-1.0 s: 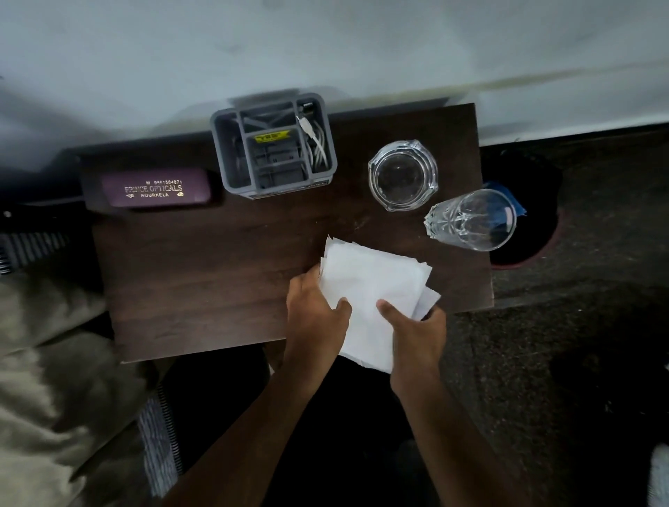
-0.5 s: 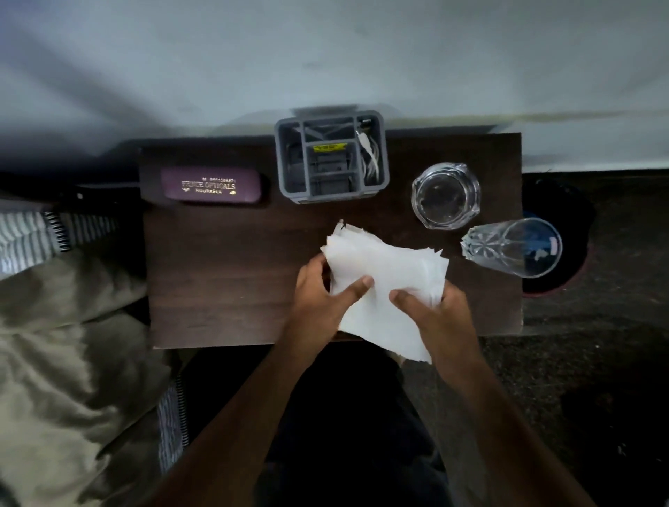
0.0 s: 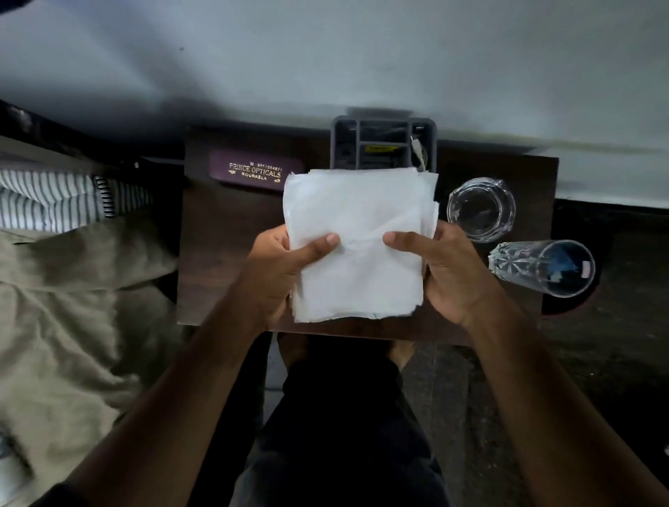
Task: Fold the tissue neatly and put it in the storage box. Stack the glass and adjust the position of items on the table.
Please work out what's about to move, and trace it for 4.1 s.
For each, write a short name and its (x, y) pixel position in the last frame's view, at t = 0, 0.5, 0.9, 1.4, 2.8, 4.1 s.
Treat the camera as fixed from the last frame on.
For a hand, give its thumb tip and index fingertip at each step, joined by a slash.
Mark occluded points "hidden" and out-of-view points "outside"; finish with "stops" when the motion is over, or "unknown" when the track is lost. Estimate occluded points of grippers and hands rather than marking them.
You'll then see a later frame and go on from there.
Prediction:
stack of white tissues: (359, 245) (327, 208) (321, 220) (389, 179) (362, 116) (351, 138)
left hand: (335, 243)/(333, 235) (344, 213)/(339, 242) (311, 180)/(315, 194) (327, 147)/(328, 139) (304, 66)/(345, 123) (483, 230)/(477, 230)
right hand: (387, 240)/(381, 218) (346, 236)/(348, 220) (337, 246)/(351, 215) (366, 214)/(372, 215) (340, 152)/(354, 145) (533, 279)/(633, 225)

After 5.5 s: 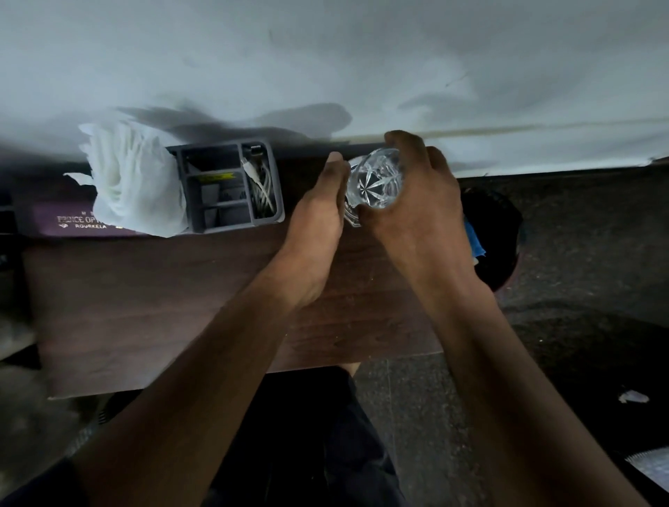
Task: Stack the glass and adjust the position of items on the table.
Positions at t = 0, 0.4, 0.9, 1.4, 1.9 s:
gray compartment storage box: (222, 188) (222, 188) (219, 189) (243, 202) (243, 202)
left hand: (346, 154)/(373, 168) (297, 195)/(309, 187) (184, 267)/(185, 209) (165, 271)/(125, 213) (35, 260)/(49, 228)
right hand: (358, 187)/(390, 130) (344, 210)/(382, 134) (257, 246)/(246, 211) (295, 248)/(296, 218) (110, 253)/(162, 202)

